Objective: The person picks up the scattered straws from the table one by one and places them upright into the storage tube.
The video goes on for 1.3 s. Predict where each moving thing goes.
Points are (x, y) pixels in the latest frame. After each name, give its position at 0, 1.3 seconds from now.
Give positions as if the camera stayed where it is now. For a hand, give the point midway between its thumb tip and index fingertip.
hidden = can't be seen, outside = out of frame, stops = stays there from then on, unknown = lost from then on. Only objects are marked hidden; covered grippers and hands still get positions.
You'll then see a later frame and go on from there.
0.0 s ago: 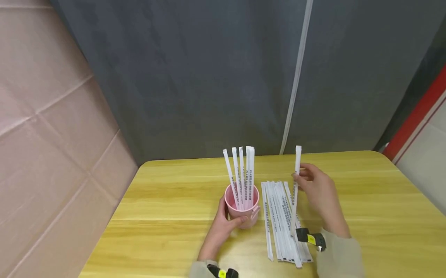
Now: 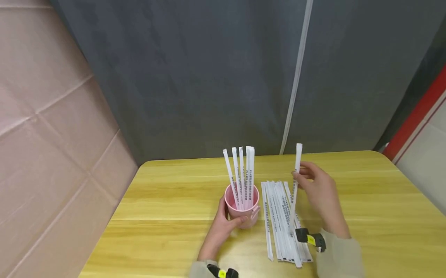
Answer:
white paper-wrapped straw: (295, 188) (269, 174)
right hand: (297, 169) (274, 167)

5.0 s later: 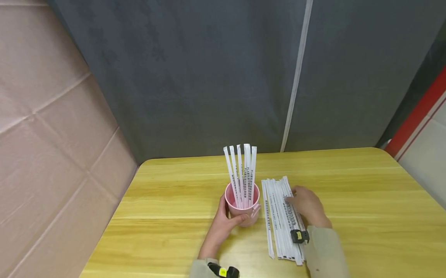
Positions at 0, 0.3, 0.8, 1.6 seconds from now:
white paper-wrapped straw: (295, 215) (297, 213) (300, 196) (290, 164)
right hand: (290, 198) (293, 197) (294, 180) (291, 160)

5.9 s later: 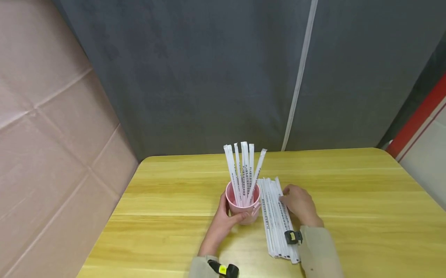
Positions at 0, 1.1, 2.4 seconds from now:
white paper-wrapped straw: (286, 215) (291, 213) (299, 162)
right hand: (284, 198) (287, 199) (305, 154)

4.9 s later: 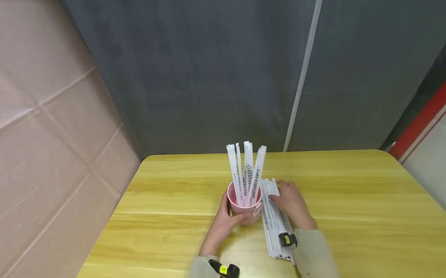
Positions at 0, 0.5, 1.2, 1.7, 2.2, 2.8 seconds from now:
white paper-wrapped straw: hidden (283, 218) (287, 206) (289, 177) (295, 166) (270, 171)

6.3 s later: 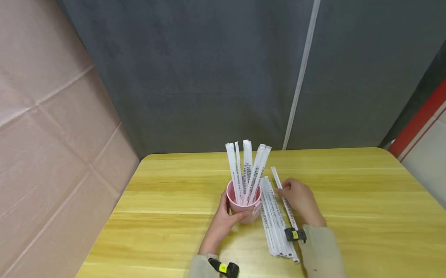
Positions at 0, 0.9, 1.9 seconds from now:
white paper-wrapped straw: (287, 206) (300, 164) (268, 174)
right hand: (280, 191) (302, 160) (268, 172)

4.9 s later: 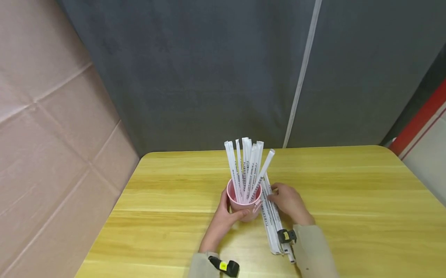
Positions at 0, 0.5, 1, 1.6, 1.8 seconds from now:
white paper-wrapped straw: (275, 210) (278, 197) (283, 178) (288, 159) (279, 160)
right hand: (270, 194) (277, 181) (287, 161) (291, 156) (281, 161)

